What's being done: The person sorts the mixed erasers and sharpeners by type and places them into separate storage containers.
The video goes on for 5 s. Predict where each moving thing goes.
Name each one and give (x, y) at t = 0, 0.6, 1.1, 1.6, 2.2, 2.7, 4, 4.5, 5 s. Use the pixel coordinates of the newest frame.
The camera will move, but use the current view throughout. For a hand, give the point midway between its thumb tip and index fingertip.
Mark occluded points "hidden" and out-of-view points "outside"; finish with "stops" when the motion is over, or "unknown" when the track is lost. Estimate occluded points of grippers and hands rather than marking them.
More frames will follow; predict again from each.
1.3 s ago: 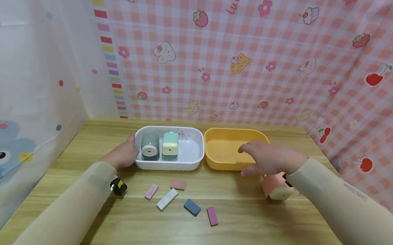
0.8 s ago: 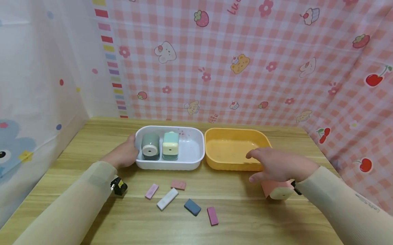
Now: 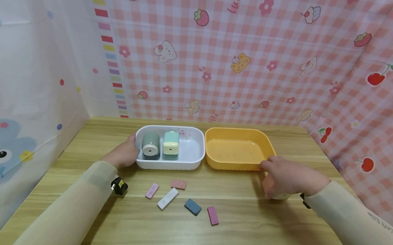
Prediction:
pink and cream pencil sharpener: (273, 188) (270, 188) (270, 189) (270, 189) (271, 187) (272, 185) (266, 182) (261, 179) (257, 179)
right hand: (258, 182) (266, 188) (266, 188) (264, 189) (265, 186) (263, 185) (257, 181) (252, 177) (248, 177)

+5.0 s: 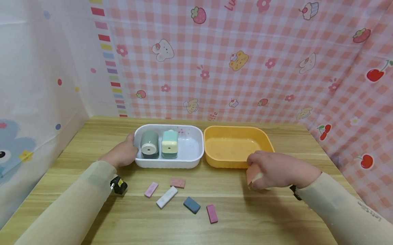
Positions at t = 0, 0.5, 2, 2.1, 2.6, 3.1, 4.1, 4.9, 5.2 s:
pink and cream pencil sharpener: (255, 176) (252, 177) (211, 156) (205, 150) (186, 140) (185, 142) (186, 147) stops
right hand: (247, 174) (244, 175) (206, 154) (201, 150) (184, 139) (181, 140) (181, 147) stops

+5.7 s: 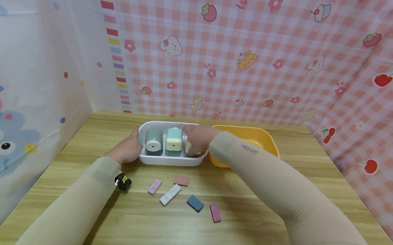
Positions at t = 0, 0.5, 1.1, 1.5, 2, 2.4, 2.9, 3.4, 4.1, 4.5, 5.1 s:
right hand: (185, 143) (184, 142) (182, 140) (178, 143) (177, 148) (176, 151) (178, 153) (175, 175) (179, 177) (189, 168) (239, 135)

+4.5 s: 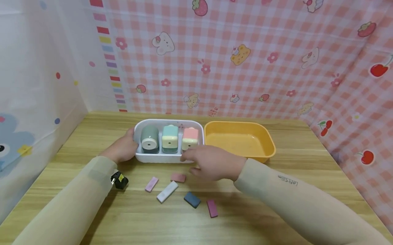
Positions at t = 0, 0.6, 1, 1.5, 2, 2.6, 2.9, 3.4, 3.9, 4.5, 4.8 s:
small light pink eraser: (151, 184) (151, 184) (151, 184) (151, 184) (151, 184) (151, 184) (151, 184) (153, 181) (153, 180) (166, 162) (179, 149)
left hand: (139, 134) (139, 134) (138, 134) (138, 134) (139, 132) (170, 153) (163, 175) (159, 183) (158, 181) (169, 165) (182, 152)
right hand: (185, 164) (235, 130) (265, 128) (266, 141) (266, 144) stops

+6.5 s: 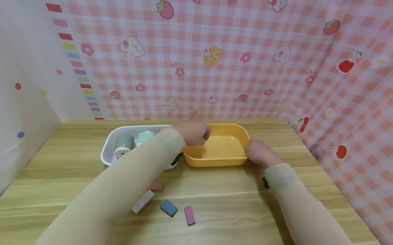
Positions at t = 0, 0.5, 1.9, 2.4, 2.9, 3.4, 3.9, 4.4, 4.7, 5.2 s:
left hand: (203, 140) (206, 140) (208, 142) (207, 144) (206, 143) (211, 133) (188, 140) (168, 177) (162, 184) (161, 186)

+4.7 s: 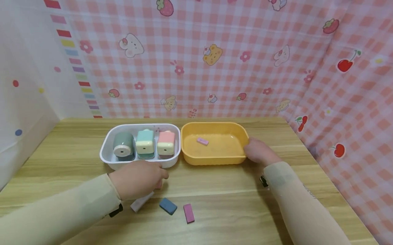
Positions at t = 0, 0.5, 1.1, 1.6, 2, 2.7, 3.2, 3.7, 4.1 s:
salmon pink eraser: (159, 185) (160, 185) hidden hidden hidden (162, 184) (164, 179) (168, 174) (175, 166)
left hand: (161, 182) (160, 184) (160, 184) (161, 184) (161, 184) (159, 183) (164, 178) (167, 175) (172, 166)

